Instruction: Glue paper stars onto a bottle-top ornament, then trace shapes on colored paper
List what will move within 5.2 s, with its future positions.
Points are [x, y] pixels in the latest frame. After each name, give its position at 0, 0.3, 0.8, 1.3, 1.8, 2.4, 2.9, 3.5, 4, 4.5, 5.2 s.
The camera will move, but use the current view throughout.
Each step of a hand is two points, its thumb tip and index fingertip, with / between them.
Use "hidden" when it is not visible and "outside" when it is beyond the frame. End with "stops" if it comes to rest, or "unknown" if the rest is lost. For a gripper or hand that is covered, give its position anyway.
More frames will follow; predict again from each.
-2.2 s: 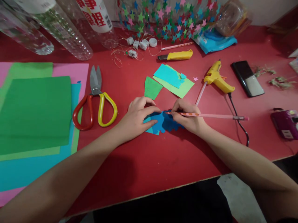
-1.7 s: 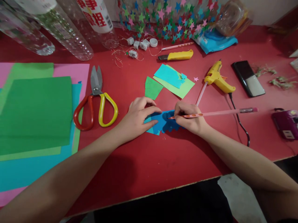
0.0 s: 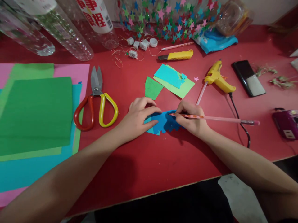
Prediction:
long pink pencil: [214, 118] [212, 121] [209, 124] [214, 110] [205, 127] [205, 123] [204, 119] [199, 121] [199, 121] [203, 120] [204, 121]
blue paper with jagged edge: [162, 121] [162, 121] [162, 122] [162, 115] [161, 117] stops
right hand: [179, 115]/[180, 117] [177, 118]/[179, 121] [174, 121]/[175, 124] [176, 106]/[178, 112] [174, 113]/[174, 114] [172, 119]/[172, 118] [171, 121]/[170, 122] [167, 125]/[170, 128] [166, 121]/[168, 124] [169, 121]/[172, 124] [169, 123]/[172, 126]

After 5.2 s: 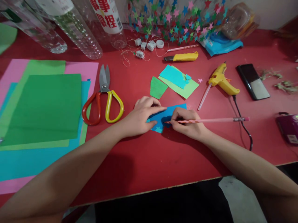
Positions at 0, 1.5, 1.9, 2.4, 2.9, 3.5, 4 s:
long pink pencil: [207, 121] [209, 125] [205, 129] [213, 114] stops
right hand: [173, 122]/[176, 125] [173, 121]/[177, 125] [171, 125]/[174, 129] [178, 108]/[178, 113] [179, 113]/[182, 115] [179, 115]/[181, 117] [179, 111]/[180, 113]

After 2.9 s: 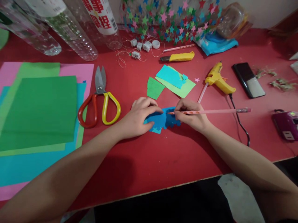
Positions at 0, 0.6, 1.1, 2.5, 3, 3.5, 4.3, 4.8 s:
long pink pencil: [210, 111] [209, 112] [208, 112] [207, 118] [209, 119] [214, 116] [211, 122] [216, 107]
right hand: [177, 113]/[179, 115] [176, 115]/[178, 117] [176, 111]/[178, 113] [174, 116]/[177, 118] [175, 114]/[178, 117] [180, 112]/[182, 114] [174, 117]/[178, 119] [178, 105]/[180, 112]

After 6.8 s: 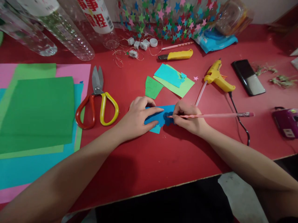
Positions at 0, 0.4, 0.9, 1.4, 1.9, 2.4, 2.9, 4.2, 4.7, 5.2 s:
long pink pencil: [211, 116] [213, 115] [208, 118] [208, 120] [215, 119] [210, 123] [216, 115] [208, 112] stops
left hand: [159, 121]/[163, 110] [159, 121]/[163, 111] [158, 120]/[163, 111] [159, 120]/[163, 111] [159, 121]/[163, 111] [159, 120]/[163, 111] [158, 120]/[163, 109] [157, 123]/[162, 112] [153, 115]/[158, 104] [158, 120]/[163, 112]
right hand: [175, 117]/[177, 119] [177, 120]/[179, 121] [172, 119]/[176, 122] [171, 118]/[175, 121] [176, 118]/[180, 120] [173, 121]/[176, 125] [176, 109]/[179, 113] [173, 115]/[177, 117] stops

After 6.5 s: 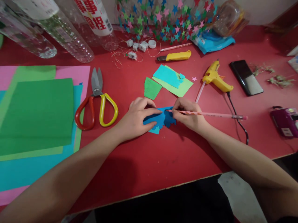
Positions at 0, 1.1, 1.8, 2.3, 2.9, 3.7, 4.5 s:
long pink pencil: [207, 114] [210, 115] [207, 117] [213, 117] [210, 120] [208, 115] [212, 122]
right hand: [174, 111]/[177, 114] [174, 115]/[178, 117] [172, 114]/[176, 116] [177, 112]/[180, 114] [173, 116]/[177, 119] [173, 115]/[176, 118] [174, 119]/[175, 118]

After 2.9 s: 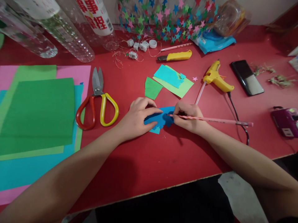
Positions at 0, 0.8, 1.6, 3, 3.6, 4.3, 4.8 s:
long pink pencil: [210, 120] [208, 115] [212, 122] [208, 114] [208, 115] [214, 114] [210, 118]
left hand: [158, 121]/[162, 113] [158, 121]/[162, 113] [157, 118]/[162, 111] [159, 121]/[162, 120] [159, 121]/[162, 120] [159, 120]/[162, 120] [159, 120]/[161, 118]

